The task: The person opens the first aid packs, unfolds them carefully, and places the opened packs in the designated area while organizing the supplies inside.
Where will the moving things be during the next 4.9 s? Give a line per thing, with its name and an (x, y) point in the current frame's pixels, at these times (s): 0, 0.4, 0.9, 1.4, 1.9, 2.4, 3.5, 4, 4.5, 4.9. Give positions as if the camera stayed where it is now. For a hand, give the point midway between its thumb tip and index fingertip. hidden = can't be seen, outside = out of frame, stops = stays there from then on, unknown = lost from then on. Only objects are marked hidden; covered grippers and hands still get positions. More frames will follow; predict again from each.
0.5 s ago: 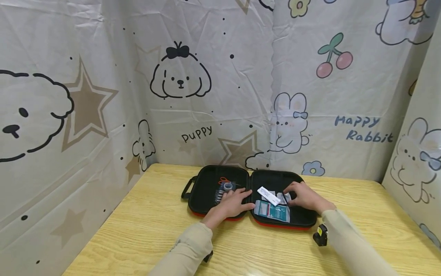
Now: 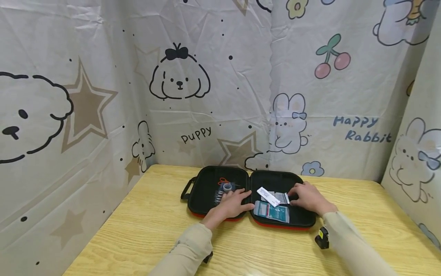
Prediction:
long white adhesive bandage packet: (268, 196) (268, 196) (268, 196) (268, 196) (268, 196) (268, 197) (268, 197) (273, 188) (288, 182) (293, 184)
right hand: (287, 198) (283, 197) (287, 192) (280, 188) (273, 192) (271, 198) (270, 197) (277, 188) (291, 181) (297, 182)

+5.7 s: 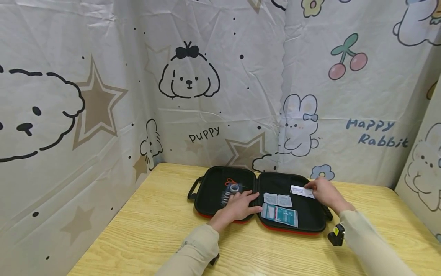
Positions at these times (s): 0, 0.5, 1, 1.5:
long white adhesive bandage packet: (303, 192) (295, 190) (282, 191) (276, 189)
right hand: (307, 189) (300, 188) (291, 188) (287, 188)

